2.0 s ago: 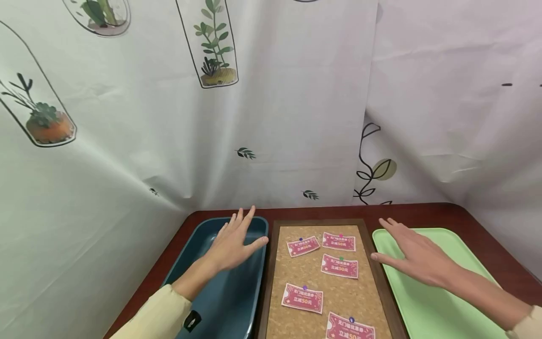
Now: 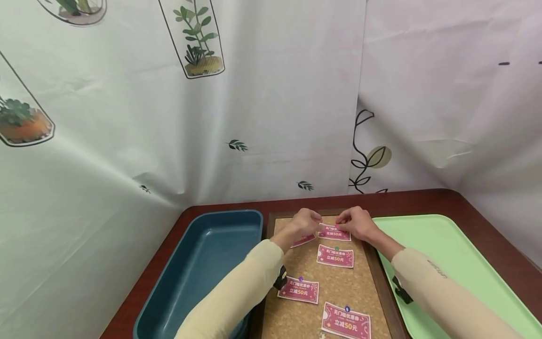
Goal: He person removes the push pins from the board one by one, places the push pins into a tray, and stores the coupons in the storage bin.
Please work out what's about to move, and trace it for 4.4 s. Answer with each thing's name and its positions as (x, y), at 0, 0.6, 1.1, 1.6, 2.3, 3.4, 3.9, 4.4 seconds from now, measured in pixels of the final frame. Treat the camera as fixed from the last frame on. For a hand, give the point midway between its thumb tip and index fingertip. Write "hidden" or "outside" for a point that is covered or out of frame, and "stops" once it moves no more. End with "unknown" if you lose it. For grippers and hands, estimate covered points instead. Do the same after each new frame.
pink coupon: (335, 233) (334, 232) (334, 232) (334, 232) (333, 230) (319, 215) (291, 216) (268, 229)
pink push pin: (337, 225) (336, 224) (336, 224) (335, 224) (337, 219) (356, 212) (371, 218) (389, 225)
left hand: (320, 226) (321, 228) (321, 229) (321, 229) (319, 224) (302, 208) (273, 210) (251, 223)
right hand: (336, 227) (335, 228) (335, 227) (334, 228) (336, 222) (356, 215) (371, 221) (388, 230)

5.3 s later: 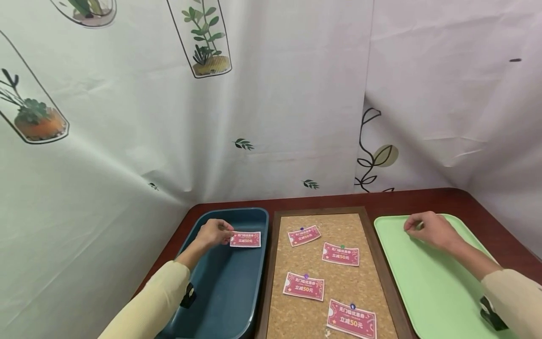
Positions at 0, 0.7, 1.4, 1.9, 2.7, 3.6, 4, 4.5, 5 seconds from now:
left hand: (227, 235) (215, 234) (236, 205) (267, 202) (291, 224) (291, 242) stops
right hand: (408, 234) (404, 224) (371, 208) (335, 215) (308, 227) (300, 232) stops

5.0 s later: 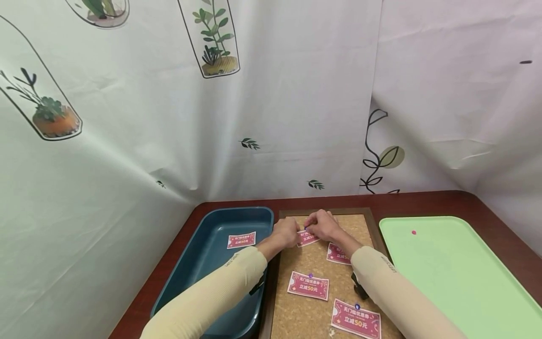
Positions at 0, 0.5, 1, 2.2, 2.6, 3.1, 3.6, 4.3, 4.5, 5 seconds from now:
pink coupon: (307, 237) (307, 237) (308, 234) (292, 223) (279, 224) (262, 229) (249, 238) (243, 245) stops
blue push pin: (306, 228) (306, 228) (307, 223) (337, 218) (358, 225) (389, 230) (405, 238) (416, 239) stops
left hand: (297, 242) (295, 241) (296, 231) (277, 216) (264, 218) (246, 226) (232, 233) (226, 243) stops
right hand: (304, 230) (303, 230) (304, 225) (336, 221) (357, 229) (388, 234) (405, 241) (416, 241) (417, 241) (421, 241)

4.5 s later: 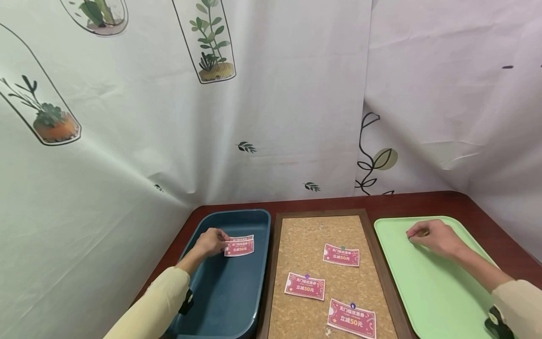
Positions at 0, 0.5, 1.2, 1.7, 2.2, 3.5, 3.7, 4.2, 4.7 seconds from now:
left hand: (222, 246) (220, 245) (230, 225) (254, 209) (281, 210) (315, 232) (318, 238) (323, 247) (327, 252)
right hand: (410, 240) (414, 240) (409, 223) (384, 221) (362, 229) (341, 251) stops

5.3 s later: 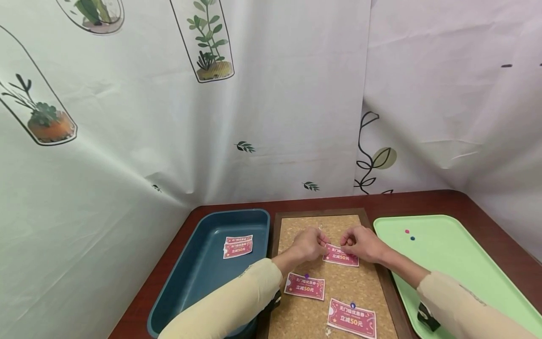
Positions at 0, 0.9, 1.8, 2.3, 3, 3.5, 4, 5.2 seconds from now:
pink coupon: (340, 255) (340, 256) (331, 240) (304, 231) (267, 236) (250, 241) (242, 251) (238, 259)
green push pin: (342, 247) (343, 246) (351, 234) (368, 233) (395, 239) (409, 242) (412, 244) hidden
left hand: (327, 253) (326, 251) (316, 232) (288, 222) (251, 232) (233, 238) (225, 246) (224, 245)
right hand: (340, 251) (342, 251) (350, 238) (368, 237) (396, 243) (410, 247) (413, 248) (407, 241)

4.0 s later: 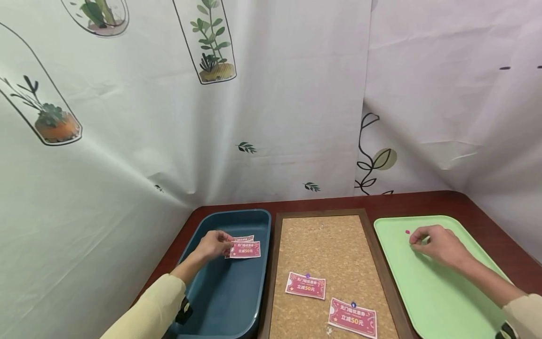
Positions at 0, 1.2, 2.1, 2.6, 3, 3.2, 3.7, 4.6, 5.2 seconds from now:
left hand: (227, 246) (225, 245) (251, 233) (269, 235) (279, 242) (283, 247) (294, 263) (294, 284) (294, 285)
right hand: (413, 248) (407, 241) (369, 234) (337, 249) (318, 268) (314, 274) (307, 283) stops

